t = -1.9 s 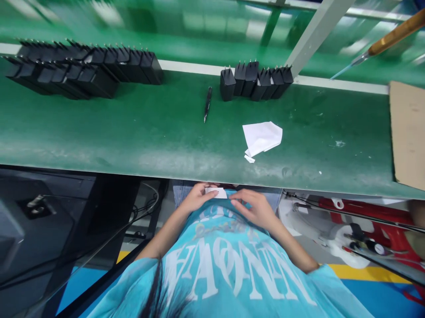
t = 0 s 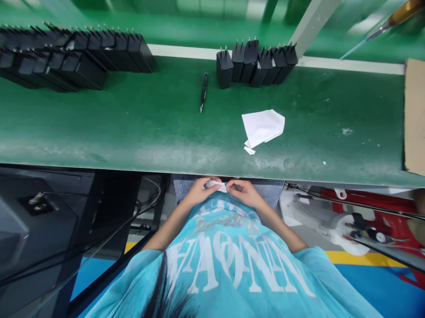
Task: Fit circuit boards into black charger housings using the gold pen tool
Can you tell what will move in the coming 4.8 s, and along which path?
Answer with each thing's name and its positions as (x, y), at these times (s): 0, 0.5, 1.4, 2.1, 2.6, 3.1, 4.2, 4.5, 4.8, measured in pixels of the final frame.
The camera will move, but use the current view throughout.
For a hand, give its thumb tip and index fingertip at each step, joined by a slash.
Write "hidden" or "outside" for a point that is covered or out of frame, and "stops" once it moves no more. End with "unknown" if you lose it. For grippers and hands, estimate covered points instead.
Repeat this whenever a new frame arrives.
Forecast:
white paper strip: (216, 186) hidden hidden hidden (219, 185) (218, 184) (196, 197) (212, 185) (228, 158)
small white paper piece: hidden hidden hidden hidden hidden hidden (254, 185) (253, 199) (248, 197)
left hand: (220, 185)/(220, 181) (221, 184)/(221, 184) (221, 186)/(221, 187) (217, 181)/(217, 187) (217, 183)/(216, 187) (216, 186)/(213, 187) (190, 200)/(191, 193) (204, 189)/(204, 184) (221, 163)/(219, 162)
right hand: (227, 189)/(226, 191) (223, 186)/(220, 186) (223, 185)/(222, 185) (217, 189)/(216, 185) (225, 180)/(223, 183) (227, 177)/(229, 185) (262, 183)/(259, 187) (259, 193)/(255, 196) (257, 191)/(252, 194)

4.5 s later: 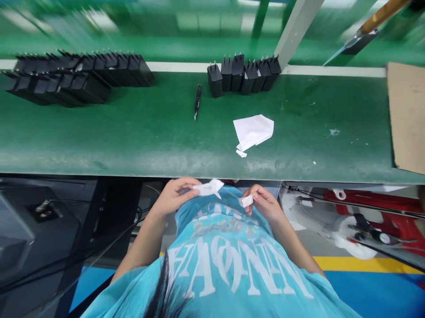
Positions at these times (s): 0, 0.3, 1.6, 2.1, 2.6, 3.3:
white paper strip: (209, 188) (222, 161) (165, 165) (165, 165) hidden hidden
small white paper piece: (247, 201) (241, 197) (215, 191) (113, 202) (105, 216) (150, 194)
left hand: (199, 191)/(199, 187) (213, 165)/(212, 164) (211, 196)/(213, 195) (115, 206)/(117, 205) (102, 222)/(109, 221) (149, 199)/(153, 198)
right hand: (253, 193)/(250, 198) (249, 191)/(245, 195) (218, 198)/(216, 190) (109, 188)/(88, 180) unknown

